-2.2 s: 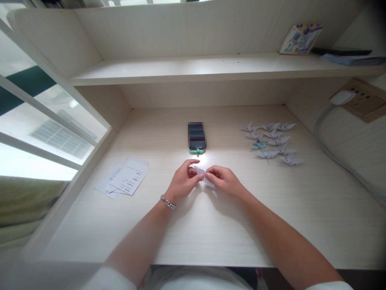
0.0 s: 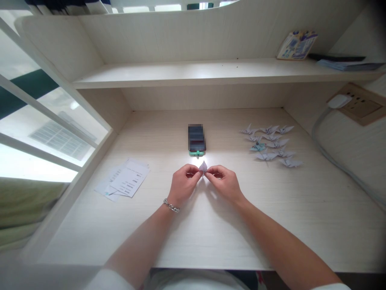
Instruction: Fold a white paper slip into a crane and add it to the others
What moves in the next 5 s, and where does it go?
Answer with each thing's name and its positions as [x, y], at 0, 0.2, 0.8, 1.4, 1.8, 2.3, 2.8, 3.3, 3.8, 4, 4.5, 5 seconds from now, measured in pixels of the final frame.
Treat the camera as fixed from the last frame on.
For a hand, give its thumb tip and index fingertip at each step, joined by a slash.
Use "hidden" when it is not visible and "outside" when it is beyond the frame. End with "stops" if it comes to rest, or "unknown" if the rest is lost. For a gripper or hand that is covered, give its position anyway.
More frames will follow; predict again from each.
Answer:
white folded paper slip: [203, 168] [204, 168] [206, 169] [207, 168] [206, 165] [204, 164] [204, 164] [206, 164] [209, 163] [211, 161] [208, 166] [205, 168]
left hand: [202, 173]/[201, 173] [202, 173]/[202, 173] [205, 176]/[207, 174] [205, 176]/[208, 174] [204, 174]/[207, 171] [203, 173]/[205, 169] [203, 173]/[206, 169] [202, 174]/[206, 168] [203, 174]/[211, 169] [205, 176]/[212, 165] [207, 175]/[204, 168] [204, 174]/[204, 170]
right hand: [208, 174]/[207, 173] [208, 174]/[206, 172] [210, 174]/[207, 174] [211, 173]/[207, 172] [210, 172]/[206, 169] [208, 173]/[203, 167] [207, 173]/[205, 167] [207, 172]/[205, 166] [209, 171]/[209, 165] [212, 167]/[209, 163] [212, 167]/[209, 166] [209, 171]/[206, 169]

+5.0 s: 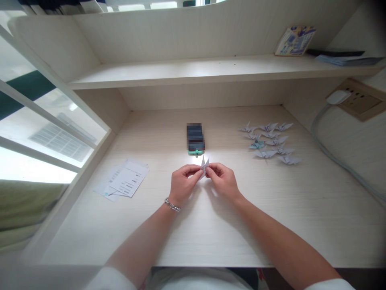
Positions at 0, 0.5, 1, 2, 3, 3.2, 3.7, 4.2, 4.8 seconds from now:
white folded paper slip: [204, 167] [204, 167] [204, 168] [203, 170] [201, 174] [200, 174] [203, 175] stops

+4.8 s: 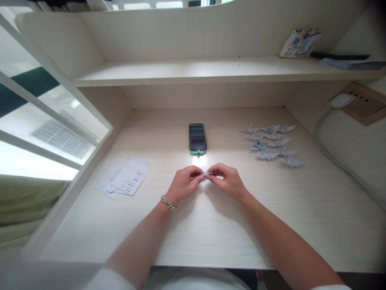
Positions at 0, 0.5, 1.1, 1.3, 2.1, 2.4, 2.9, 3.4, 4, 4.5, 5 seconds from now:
left hand: [204, 177]/[206, 176] [204, 177]/[205, 177] [204, 176]/[206, 177] [204, 176]/[205, 178] [208, 177]/[207, 179] [204, 173]/[203, 174] [205, 174]/[204, 177] [204, 172]/[202, 177] [204, 171]/[202, 174] [200, 167]/[200, 169] [205, 176]/[205, 177]
right hand: [209, 177]/[208, 174] [211, 177]/[206, 178] [210, 176]/[206, 177] [210, 176]/[208, 175] [208, 173]/[207, 173] [204, 177]/[205, 176] [205, 176]/[204, 173] [203, 176]/[204, 181] [201, 180]/[203, 183] [203, 178]/[205, 180] [210, 173]/[212, 165]

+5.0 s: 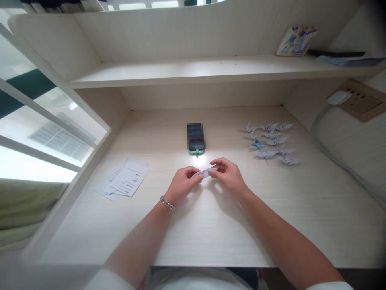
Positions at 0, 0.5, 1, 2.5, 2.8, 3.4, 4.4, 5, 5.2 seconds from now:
left hand: [204, 176]/[203, 177] [205, 174]/[204, 177] [206, 174]/[206, 177] [203, 171]/[204, 173] [203, 171]/[201, 167] [203, 173]/[199, 168] [204, 176]/[204, 172] [201, 178]/[203, 176] [200, 178]/[204, 176]
right hand: [209, 172]/[210, 165] [211, 167]/[210, 162] [207, 171]/[206, 173] [205, 171]/[204, 171] [207, 169]/[207, 167] [207, 170]/[208, 168] [206, 175]/[205, 171] stops

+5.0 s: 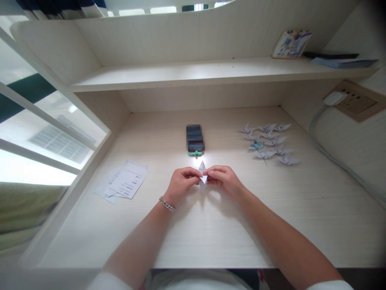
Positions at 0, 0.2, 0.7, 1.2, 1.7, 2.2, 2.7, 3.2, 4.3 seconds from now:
left hand: [200, 180]/[202, 177] [200, 180]/[203, 177] [202, 176]/[203, 174] [202, 177]/[202, 174] [202, 177]/[199, 173] [202, 177]/[200, 171] [201, 176]/[196, 171] [203, 176]/[196, 172] [202, 173]/[197, 168]
right hand: [208, 175]/[204, 175] [206, 176]/[205, 175] [205, 176]/[205, 174] [205, 176]/[206, 174] [205, 177]/[208, 173] [204, 176]/[211, 174] [205, 175]/[210, 173] [204, 176]/[210, 171] [206, 172]/[211, 169]

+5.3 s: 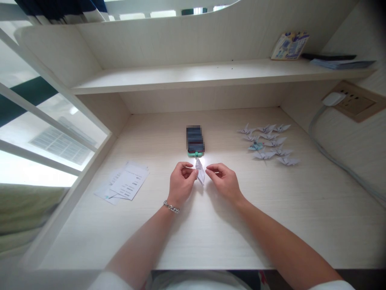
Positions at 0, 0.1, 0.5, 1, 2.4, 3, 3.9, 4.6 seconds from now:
white folded paper slip: [200, 172] [200, 171] [200, 168] [201, 171] [202, 180] [202, 179] [202, 182] [202, 177]
left hand: [198, 172]/[192, 167] [198, 171]/[192, 166] [201, 173]/[200, 170] [201, 174]/[199, 172] [200, 178]/[202, 177] [201, 177]/[199, 173] [202, 180]/[198, 175] [205, 178]/[202, 173]
right hand: [208, 171]/[207, 169] [207, 173]/[203, 171] [202, 175]/[199, 172] [205, 172]/[202, 174] [205, 178]/[204, 173] [205, 177]/[205, 174] [205, 180]/[207, 177] [207, 175]/[209, 174]

